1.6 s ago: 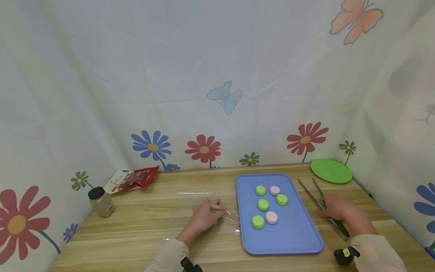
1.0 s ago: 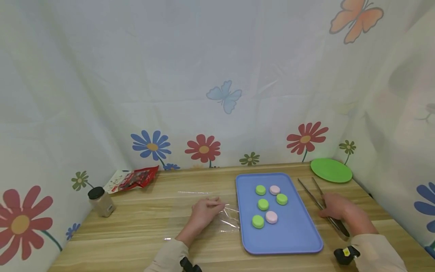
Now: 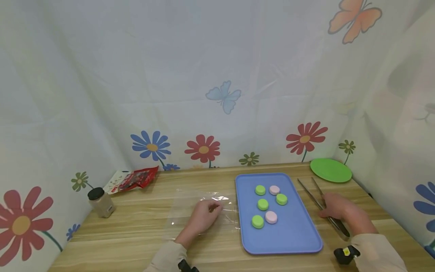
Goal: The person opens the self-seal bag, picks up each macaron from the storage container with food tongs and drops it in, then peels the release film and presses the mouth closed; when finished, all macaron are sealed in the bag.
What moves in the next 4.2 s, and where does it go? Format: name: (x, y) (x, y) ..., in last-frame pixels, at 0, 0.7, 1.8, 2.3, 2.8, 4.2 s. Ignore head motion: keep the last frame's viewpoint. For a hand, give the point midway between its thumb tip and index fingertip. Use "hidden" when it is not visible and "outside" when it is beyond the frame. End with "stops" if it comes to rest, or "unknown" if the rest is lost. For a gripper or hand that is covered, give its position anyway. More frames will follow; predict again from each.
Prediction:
metal food tongs: (324, 208) (324, 208) (324, 208) (324, 202) (323, 197) (287, 195)
left hand: (218, 206) (220, 208) (218, 197) (223, 198) stops

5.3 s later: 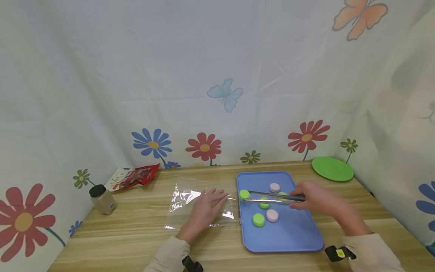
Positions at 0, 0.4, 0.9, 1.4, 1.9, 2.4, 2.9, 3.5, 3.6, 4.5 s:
metal food tongs: (274, 197) (252, 203) (242, 205) (241, 202) (234, 200) (230, 199) (229, 201) (225, 202) stops
green macaron: (244, 195) (226, 201) (216, 203) (215, 203) (206, 200) (198, 196) (196, 201) (191, 202) (191, 203) (189, 204)
right hand: (283, 202) (262, 205) (251, 206) (250, 205) (243, 203) (237, 200) (233, 203) (231, 203) (231, 203) (227, 204)

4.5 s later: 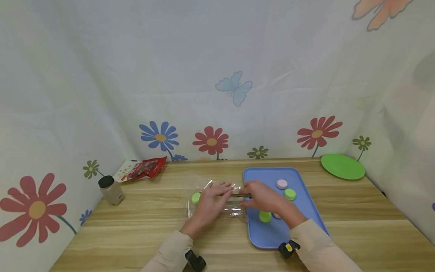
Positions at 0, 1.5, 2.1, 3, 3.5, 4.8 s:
metal food tongs: (231, 197) (286, 190) (300, 198) (245, 197) (234, 194) (229, 191)
green macaron: (270, 199) (270, 199) (271, 198) hidden hidden (197, 189)
right hand: (234, 199) (293, 194) (310, 199) (254, 198) (240, 194) (231, 192)

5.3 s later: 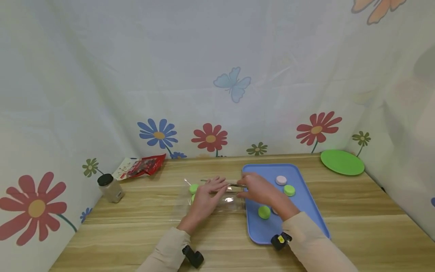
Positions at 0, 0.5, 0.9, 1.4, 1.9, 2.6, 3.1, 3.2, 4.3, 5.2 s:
metal food tongs: (229, 187) (273, 183) (306, 183) (310, 180) (312, 181) (312, 182) (307, 176) (305, 176) (297, 186) (291, 192)
pink macaron: (281, 180) (281, 180) (281, 180) (283, 176) (284, 176) (283, 177) (278, 171) (275, 171) (260, 191) (261, 190)
right hand: (233, 190) (281, 189) (314, 190) (318, 185) (319, 187) (319, 188) (315, 183) (313, 183) (308, 192) (300, 193)

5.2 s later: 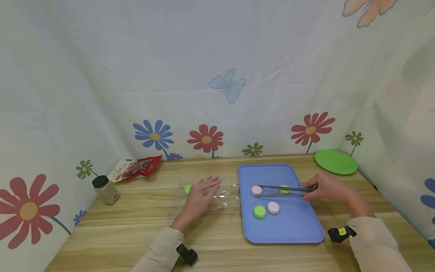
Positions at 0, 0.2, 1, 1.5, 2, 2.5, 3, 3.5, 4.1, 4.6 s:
metal food tongs: (286, 191) (286, 191) (259, 191) (235, 196) (225, 198) (220, 199) (219, 201) (226, 195) (222, 195) (226, 198)
pink macaron: (256, 190) (256, 190) (229, 191) (214, 197) (199, 203) (184, 208) stops
right hand: (295, 193) (294, 194) (269, 192) (243, 198) (230, 199) (224, 201) (223, 205) (232, 196) (226, 196) (235, 199)

